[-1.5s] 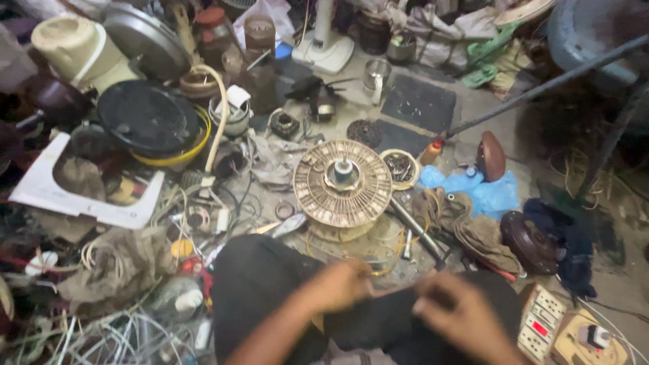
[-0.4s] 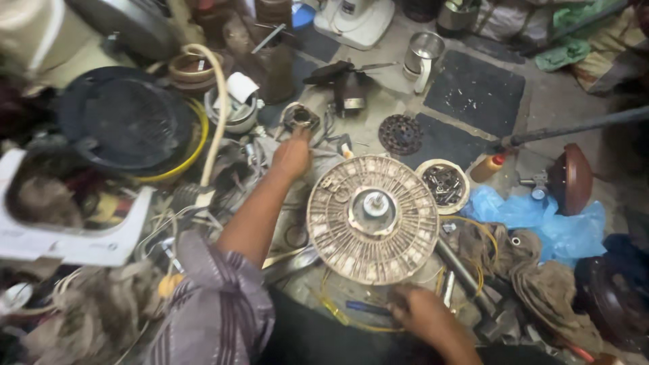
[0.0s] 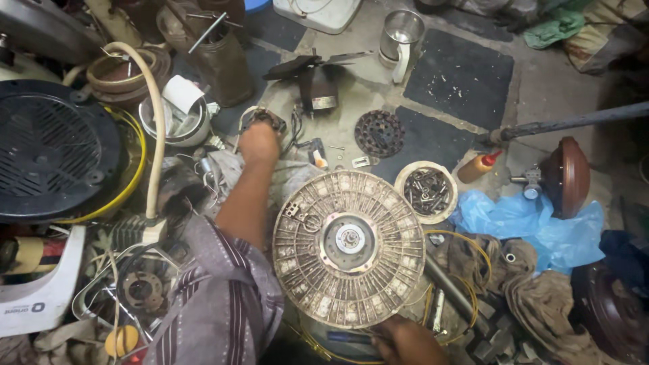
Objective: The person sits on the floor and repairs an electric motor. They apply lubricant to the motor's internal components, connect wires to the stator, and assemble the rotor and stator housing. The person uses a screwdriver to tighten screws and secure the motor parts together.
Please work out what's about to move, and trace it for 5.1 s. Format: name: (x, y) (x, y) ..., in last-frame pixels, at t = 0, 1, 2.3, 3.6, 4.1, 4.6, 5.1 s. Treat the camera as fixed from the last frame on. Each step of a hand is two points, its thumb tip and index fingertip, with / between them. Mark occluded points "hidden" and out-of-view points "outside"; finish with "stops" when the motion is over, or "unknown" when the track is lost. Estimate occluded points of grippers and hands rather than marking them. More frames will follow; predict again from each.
motor stator with copper windings: (262, 122) outside (376, 345) (395, 363) stops
left hand: (277, 136)/(268, 132) outside outside/(343, 345) outside outside outside outside
right hand: (375, 342)/(370, 317) outside outside/(406, 313) outside outside outside outside

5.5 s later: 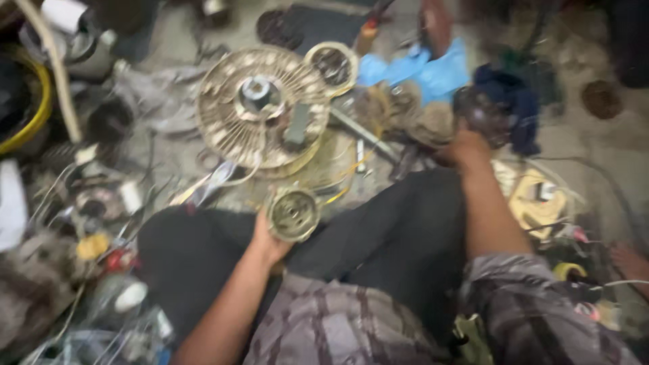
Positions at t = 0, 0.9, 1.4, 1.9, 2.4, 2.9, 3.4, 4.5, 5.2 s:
round metal motor housing with cable: (294, 214) (324, 191) (315, 196) (306, 192) (270, 190) (252, 217) (271, 225) (213, 159) (214, 161)
brown wiping rag: (433, 126) (372, 157) (366, 170) (352, 183) (349, 203) (345, 158) stops
oil bottle with red nozzle: (366, 36) (366, 36) (366, 36) (366, 36) (366, 36) (366, 36) (377, 34) (228, 187) (202, 187)
left hand: (272, 189)/(301, 192) (306, 168)/(330, 171) (289, 183)/(303, 182) (285, 185)/(305, 179) (238, 180)/(254, 180) (233, 179)/(259, 186) (223, 206)/(243, 210) (162, 143)/(192, 130) (162, 143)/(198, 132)
right hand: (442, 151)/(464, 120) (351, 212)/(337, 183) (327, 218)/(319, 207) (338, 205)/(331, 182) (337, 213)/(329, 193) (408, 6)/outside (370, 36)/(383, 30) (245, 198)/(250, 164) (226, 196)/(226, 165)

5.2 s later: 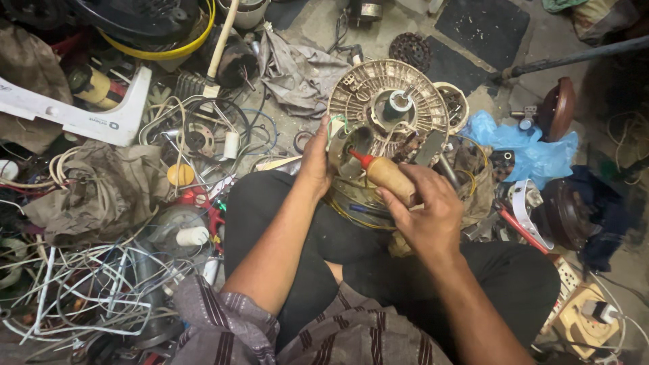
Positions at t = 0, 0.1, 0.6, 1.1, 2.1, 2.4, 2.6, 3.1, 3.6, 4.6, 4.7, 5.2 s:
round metal motor housing with cable: (350, 152) (350, 152) (343, 145) (330, 142) (350, 140) (348, 137) (338, 124) (290, 131) (305, 135) (330, 150) stops
oil bottle with red nozzle: (388, 176) (388, 177) (395, 176) (395, 216) (412, 202) stops
left hand: (323, 119)/(345, 122) (323, 118)/(345, 122) (319, 119)/(350, 123) (310, 121)/(335, 117) (336, 130)/(338, 117) (336, 129)/(333, 116) (311, 125)/(318, 112) (273, 134)/(297, 123) (284, 139)/(317, 137) (299, 133)/(329, 132) stops
right hand: (382, 190)/(404, 166) (382, 192)/(404, 167) (390, 193)/(415, 170) (390, 228)/(401, 201) (411, 208)/(441, 187) (395, 213)/(397, 196) (346, 214)/(339, 181) (354, 177)/(358, 169) (351, 192)/(352, 164) (365, 165)/(355, 159) (368, 167)/(360, 164) (353, 174)/(340, 165)

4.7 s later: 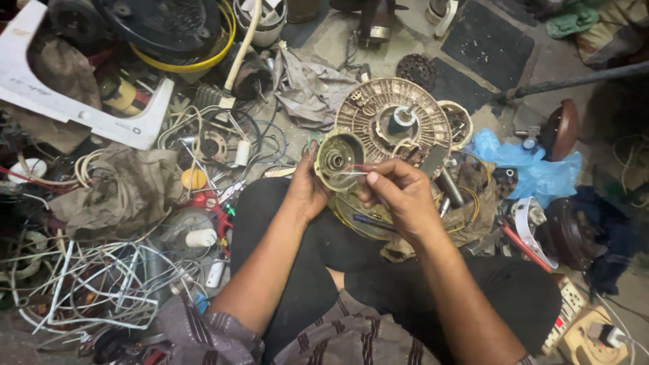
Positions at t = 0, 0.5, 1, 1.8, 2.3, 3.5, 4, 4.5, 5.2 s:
round metal motor housing with cable: (340, 160) (340, 160) (339, 160) (345, 164) (336, 159) (328, 168) (330, 169) (331, 170) (338, 169)
left hand: (309, 142)/(336, 142) (310, 143)/(339, 145) (310, 145)/(335, 146) (314, 147)/(337, 147) (311, 152)/(330, 146) (312, 160)/(336, 155) (313, 158)/(336, 154) (316, 157)/(337, 154) (320, 156)/(340, 156)
right hand: (373, 175)/(366, 172) (359, 181)/(347, 173) (350, 193)/(341, 186) (365, 170)/(362, 155) (349, 204)/(340, 190) (336, 177)/(337, 168) (336, 174)/(337, 164) (333, 167)/(335, 160) (328, 165)/(330, 158)

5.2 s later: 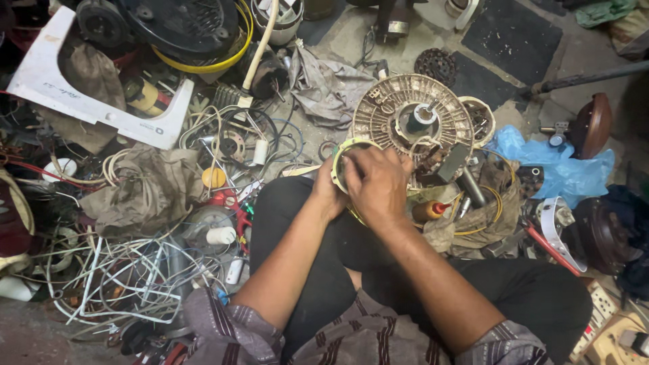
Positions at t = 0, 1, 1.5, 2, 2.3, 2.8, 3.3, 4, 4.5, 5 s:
round metal motor housing with cable: (356, 165) (361, 166) (367, 171) (362, 167) (364, 166) (367, 164) (376, 169) (403, 136) (441, 138) (418, 123)
left hand: (338, 153)/(357, 152) (337, 152)/(359, 151) (344, 150)/(357, 155) (350, 151)/(358, 152) (352, 152)/(359, 153) (360, 155)/(358, 145) (369, 166)/(359, 149) (393, 156)/(381, 126) (438, 140)/(441, 102) (402, 112)/(389, 102)
right hand: (346, 162)/(348, 155) (356, 168)/(362, 161) (358, 164)/(367, 159) (366, 175)/(368, 166) (368, 175)/(368, 172) (384, 180)/(382, 165) (393, 180)/(405, 159) (524, 175)/(499, 167) (494, 180)/(477, 174) (495, 184)/(517, 166)

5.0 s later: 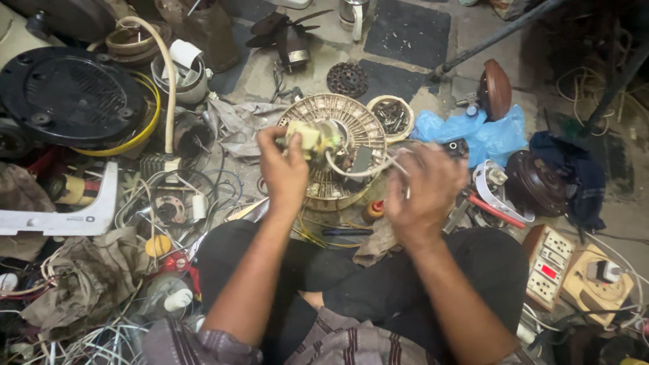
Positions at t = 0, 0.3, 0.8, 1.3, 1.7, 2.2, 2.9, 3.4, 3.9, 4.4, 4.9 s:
motor stator with copper windings: (358, 162) (358, 162) (358, 162) (358, 162) (358, 162) (358, 162) (357, 168) (355, 177) (343, 207) (336, 207) (327, 227)
round metal motor housing with cable: (314, 141) (305, 152) (312, 149) (322, 147) (323, 154) (320, 160) (324, 155) (308, 178) (316, 201) (315, 200) (310, 202)
left hand: (296, 136)/(282, 130) (286, 153)/(275, 153) (297, 161)/(287, 160) (313, 158)/(299, 155) (322, 142)/(301, 141) (313, 159)/(295, 147) (311, 160)/(302, 127) (286, 186)/(290, 156) (289, 186)/(298, 169) (290, 182)/(301, 169) (272, 187)/(298, 180)
right hand: (395, 174)/(401, 154) (340, 190)/(343, 167) (331, 175)/(336, 168) (385, 148)/(370, 158) (395, 145)/(378, 158) (381, 113)/(368, 128) (353, 200)/(373, 146) (352, 205)/(371, 149) (348, 210)/(352, 187) (343, 214)/(348, 187) (342, 231)/(332, 210)

